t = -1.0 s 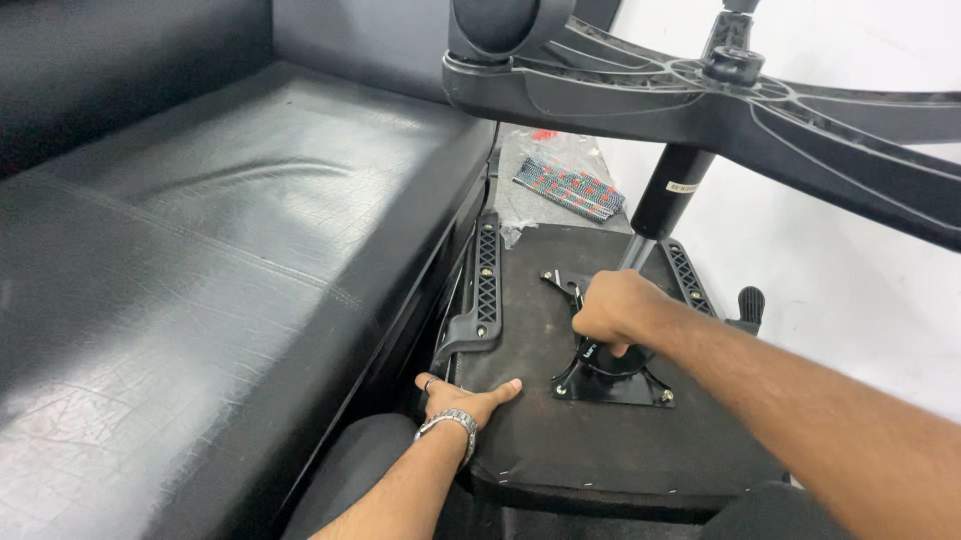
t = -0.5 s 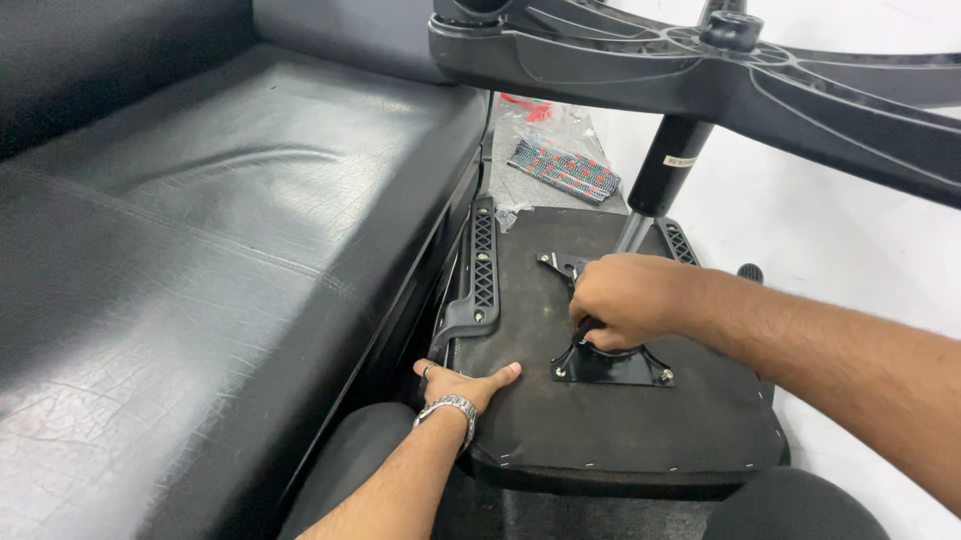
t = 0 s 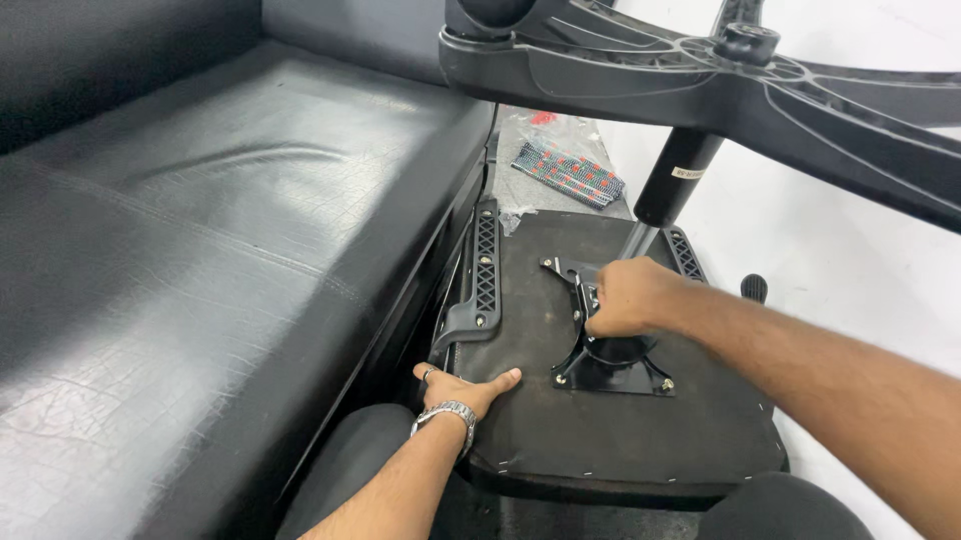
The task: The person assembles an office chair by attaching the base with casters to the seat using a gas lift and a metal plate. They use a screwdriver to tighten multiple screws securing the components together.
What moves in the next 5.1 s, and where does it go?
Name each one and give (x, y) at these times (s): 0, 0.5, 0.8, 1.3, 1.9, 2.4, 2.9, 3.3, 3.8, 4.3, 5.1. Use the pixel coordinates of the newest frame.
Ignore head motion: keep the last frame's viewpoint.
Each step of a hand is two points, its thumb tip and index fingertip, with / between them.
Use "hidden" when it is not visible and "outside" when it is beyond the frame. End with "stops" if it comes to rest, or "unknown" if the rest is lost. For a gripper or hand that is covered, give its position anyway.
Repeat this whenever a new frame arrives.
black-handled screwdriver: (587, 336) (596, 333) (614, 342) (596, 329) (634, 343) (711, 381) (793, 373) (791, 345) (756, 335) (755, 328) (745, 331)
left hand: (516, 377)/(415, 369) (516, 376)/(417, 367) (515, 378)/(420, 369) (517, 374)/(422, 368) (513, 370)/(448, 341) (550, 341)/(544, 344) (671, 379)/(663, 362) (679, 370)/(673, 367) stops
right hand: (611, 327)/(624, 323) (607, 337)/(617, 327) (634, 308)/(655, 327) (611, 331)/(604, 316) (661, 328)/(675, 362) (749, 385)/(738, 414) (808, 388)/(826, 367) (800, 347)/(826, 313) (760, 336)/(779, 300) (761, 325)/(784, 291) (758, 329)/(777, 296)

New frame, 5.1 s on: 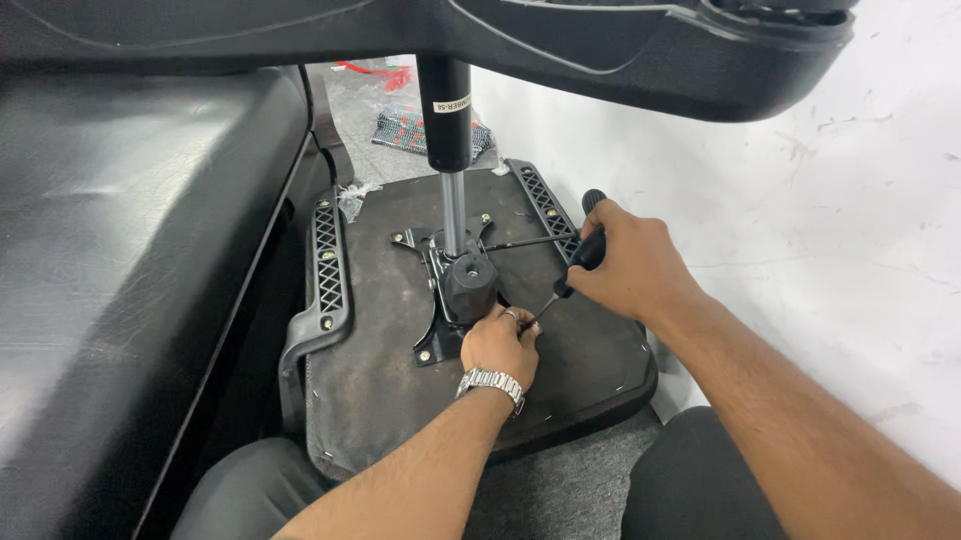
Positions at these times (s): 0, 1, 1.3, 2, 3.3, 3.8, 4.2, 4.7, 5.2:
black-handled screwdriver: (571, 279) (554, 282) (552, 278) (551, 285) (561, 281) (557, 281) (544, 281) stops
black star chair base with casters: (438, 21) (438, 21) (438, 21) outside (428, 30) stops
left hand: (535, 328)/(530, 325) (537, 329)/(531, 325) (538, 333)/(535, 325) (505, 122)/(580, 151) (554, 229)/(557, 216) (530, 348)/(530, 318) (536, 346)/(525, 329) (529, 332)/(521, 321) (529, 331)/(524, 319)
right hand: (580, 275)/(594, 236) (550, 282)/(551, 259) (531, 254)/(567, 250) (557, 244)/(554, 249) (562, 248)/(578, 256) (571, 280)/(570, 257) (525, 243)/(570, 248) (543, 248)/(583, 265) (542, 277)/(565, 261)

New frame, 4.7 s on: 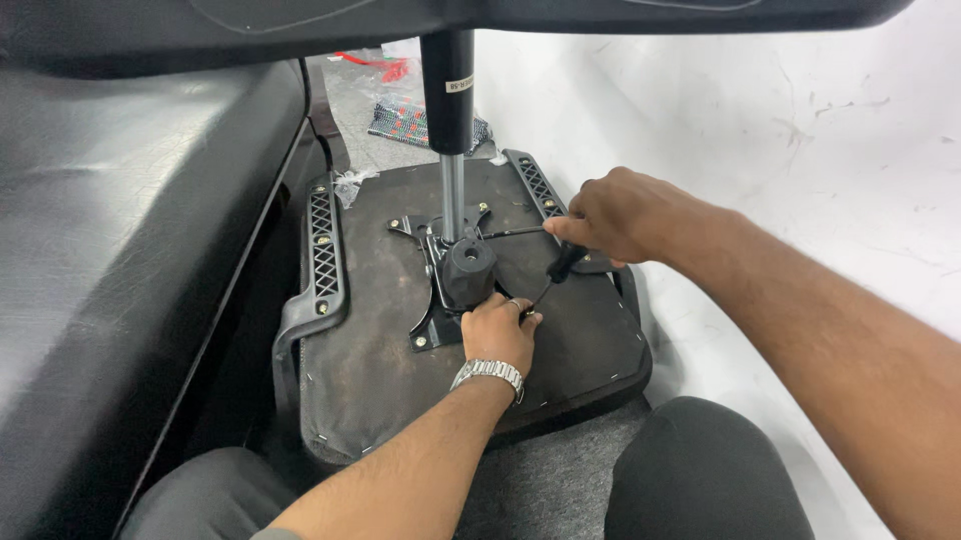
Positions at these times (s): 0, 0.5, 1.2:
right hand: (555, 227)/(593, 245) (555, 256)/(576, 242) (559, 251)/(605, 239)

